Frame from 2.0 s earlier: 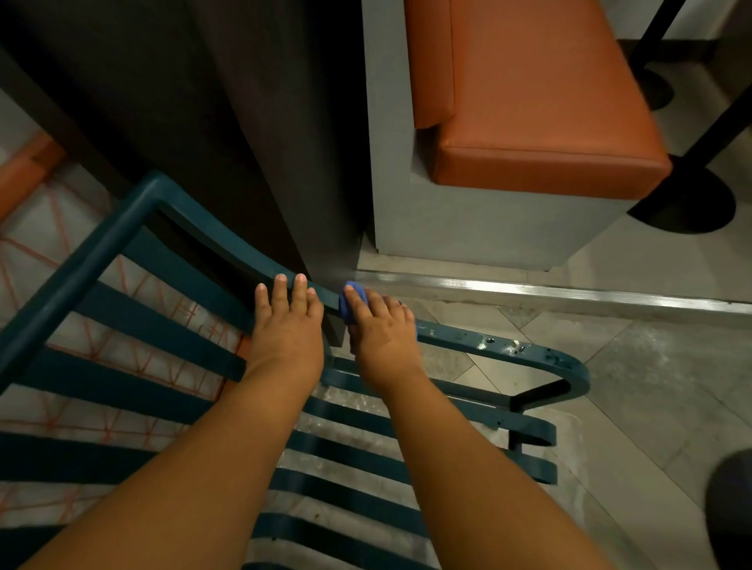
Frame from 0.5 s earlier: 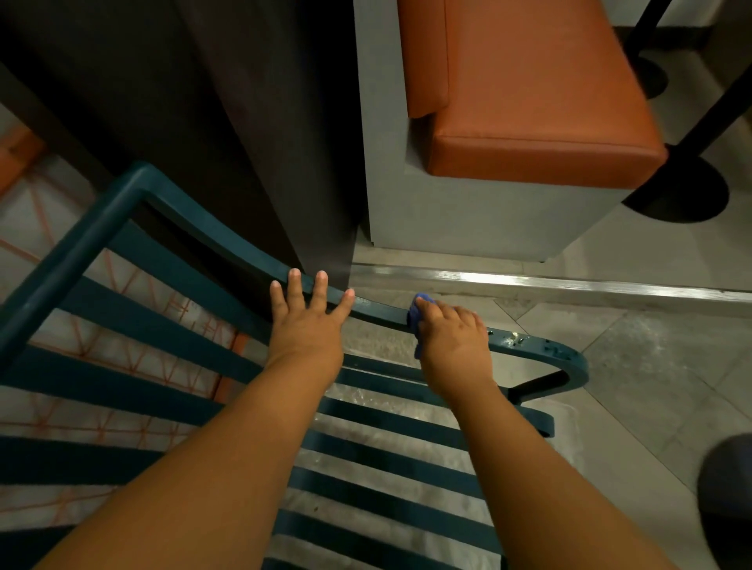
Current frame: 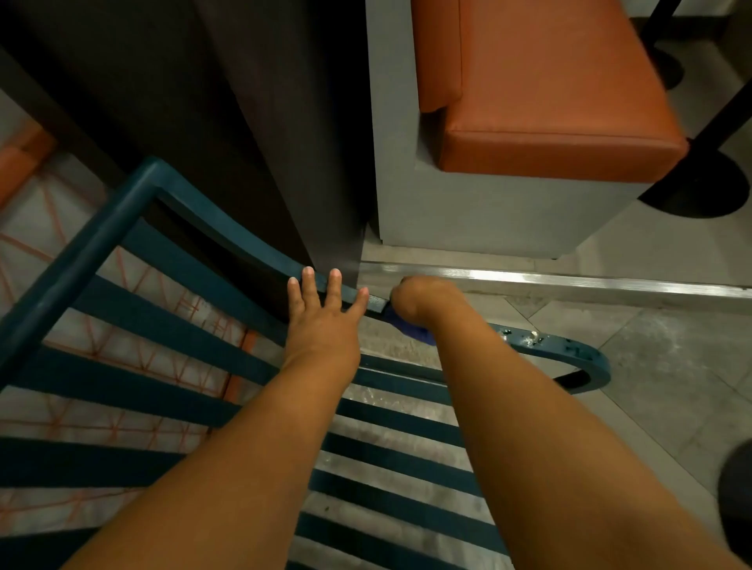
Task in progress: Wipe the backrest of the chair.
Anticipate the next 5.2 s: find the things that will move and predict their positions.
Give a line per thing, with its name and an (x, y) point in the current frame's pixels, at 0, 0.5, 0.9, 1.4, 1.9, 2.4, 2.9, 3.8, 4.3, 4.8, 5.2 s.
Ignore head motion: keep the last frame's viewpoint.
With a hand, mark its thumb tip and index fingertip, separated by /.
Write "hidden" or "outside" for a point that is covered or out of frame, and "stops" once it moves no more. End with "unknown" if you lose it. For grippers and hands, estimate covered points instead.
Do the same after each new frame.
blue cloth: (410, 326) (429, 330) (438, 311) (482, 322) (472, 315) (510, 321) (511, 324) (559, 342) (562, 344) (554, 362) (554, 329)
left hand: (327, 348)/(364, 276) (320, 346)/(366, 274) (338, 338)/(367, 274) (414, 352)/(439, 286) (405, 359)/(439, 293) (407, 362)/(439, 294) (410, 363)/(440, 294) (492, 323)/(484, 294) stops
right hand: (396, 296)/(402, 302) (410, 299)/(416, 311) (427, 361)/(401, 316) (454, 335)/(462, 297) (462, 342)/(462, 313) (497, 354)/(495, 318) (506, 350)/(507, 316) (580, 336)/(570, 327) (589, 330)/(568, 337) (535, 321)/(540, 338) (528, 359)/(533, 326)

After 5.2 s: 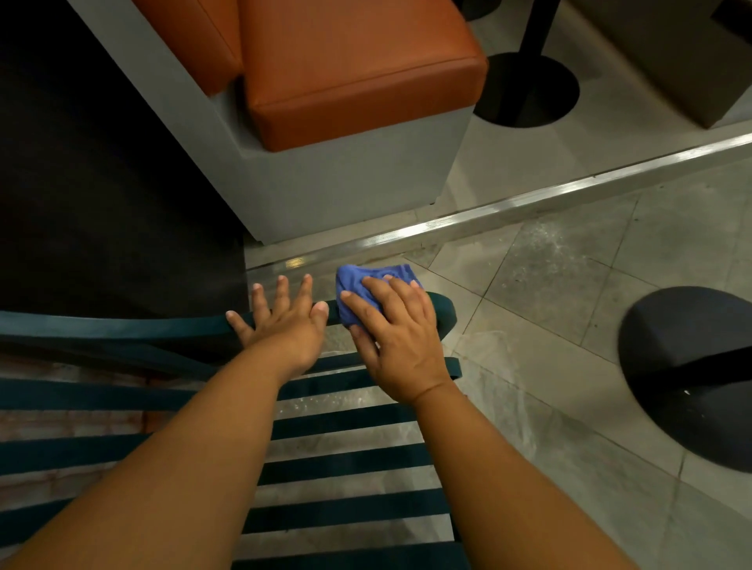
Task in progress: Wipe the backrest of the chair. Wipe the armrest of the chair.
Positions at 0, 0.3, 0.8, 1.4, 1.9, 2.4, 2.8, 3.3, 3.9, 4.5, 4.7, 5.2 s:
blue cloth: (370, 286) (424, 291) (437, 290) (432, 303) (453, 323) (454, 332) (443, 292) (447, 320) (414, 365) (394, 365) (336, 372) (287, 379)
left hand: (318, 300)/(308, 271) (318, 300)/(307, 271) (405, 272)/(398, 233) (407, 270)/(405, 229) (405, 269)/(402, 226) (406, 270)/(405, 226) (405, 270)/(404, 226) (404, 271)/(405, 229) (408, 272)/(404, 229) (314, 411)/(315, 363) (282, 438)/(273, 390) (215, 471)/(202, 420)
right hand: (354, 325)/(351, 289) (445, 279)/(423, 286) (460, 283)/(442, 272) (437, 282)/(415, 285) (442, 301)/(431, 310) (450, 301)/(439, 315) (444, 307)/(443, 276) (449, 305)/(446, 311) (391, 390)/(395, 349) (373, 392)/(374, 352) (330, 402)/(315, 367) (285, 411)/(268, 372)

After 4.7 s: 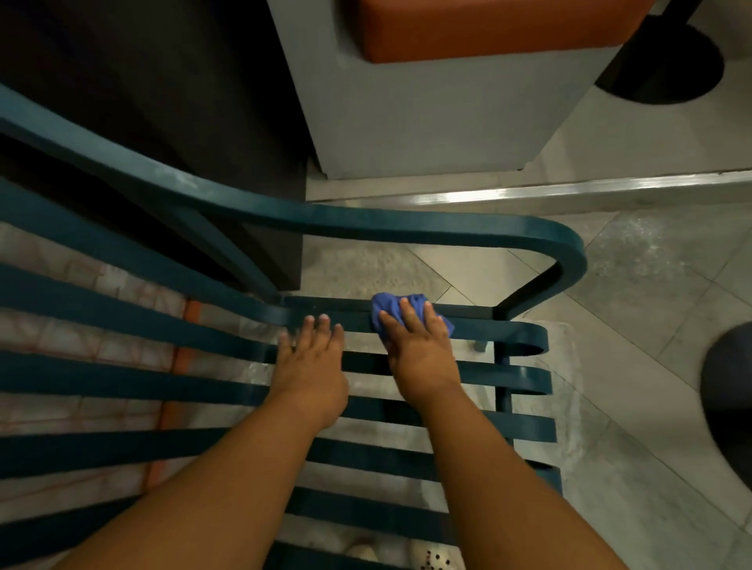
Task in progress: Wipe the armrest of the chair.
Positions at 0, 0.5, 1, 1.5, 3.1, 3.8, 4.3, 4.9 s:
blue cloth: (407, 313) (350, 309) (218, 274) (30, 208) hidden (195, 390) outside (33, 446)
left hand: (339, 367)/(337, 315) (262, 383)/(256, 328) (197, 334)/(208, 287) outside unknown
right hand: (394, 343)/(384, 302) (341, 342)/(331, 296) (207, 308)/(214, 277) (42, 257)/(38, 196) unknown

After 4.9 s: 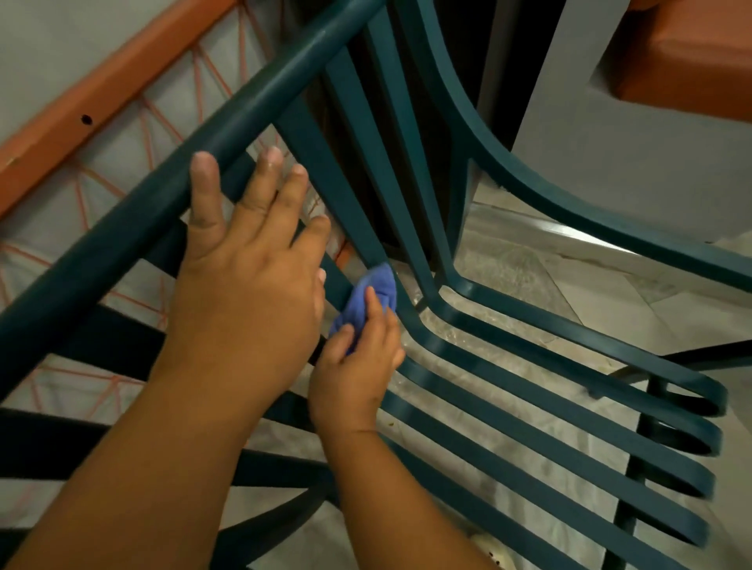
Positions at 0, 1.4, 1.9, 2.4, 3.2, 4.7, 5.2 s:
blue cloth: (367, 301) (537, 421) (394, 350) (275, 208) (151, 469) hidden hidden
left hand: (319, 256)/(310, 206) (312, 282)/(321, 234) (288, 280)/(314, 213) (57, 209)/(84, 149) (78, 369)/(122, 261) (286, 505)/(297, 474) (280, 500)/(282, 482)
right hand: (345, 324)/(368, 281) (510, 455)/(522, 415) (390, 354)/(388, 328) (286, 170)/(278, 120) (127, 520)/(156, 402) unknown

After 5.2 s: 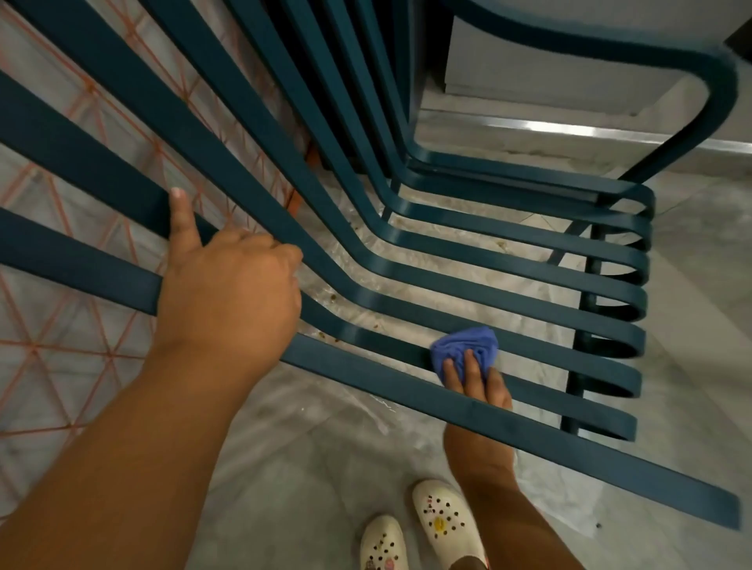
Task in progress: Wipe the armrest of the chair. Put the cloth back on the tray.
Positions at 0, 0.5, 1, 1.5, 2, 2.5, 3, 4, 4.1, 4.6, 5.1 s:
blue cloth: hidden (457, 349) (319, 295) (289, 393) (258, 304) (610, 436) hidden hidden hidden hidden hidden
left hand: (277, 277)/(276, 271) (277, 273)/(280, 272) (294, 273)/(293, 268) (299, 277)/(316, 255) (89, 211)/(55, 111) (294, 280)/(295, 128) unknown

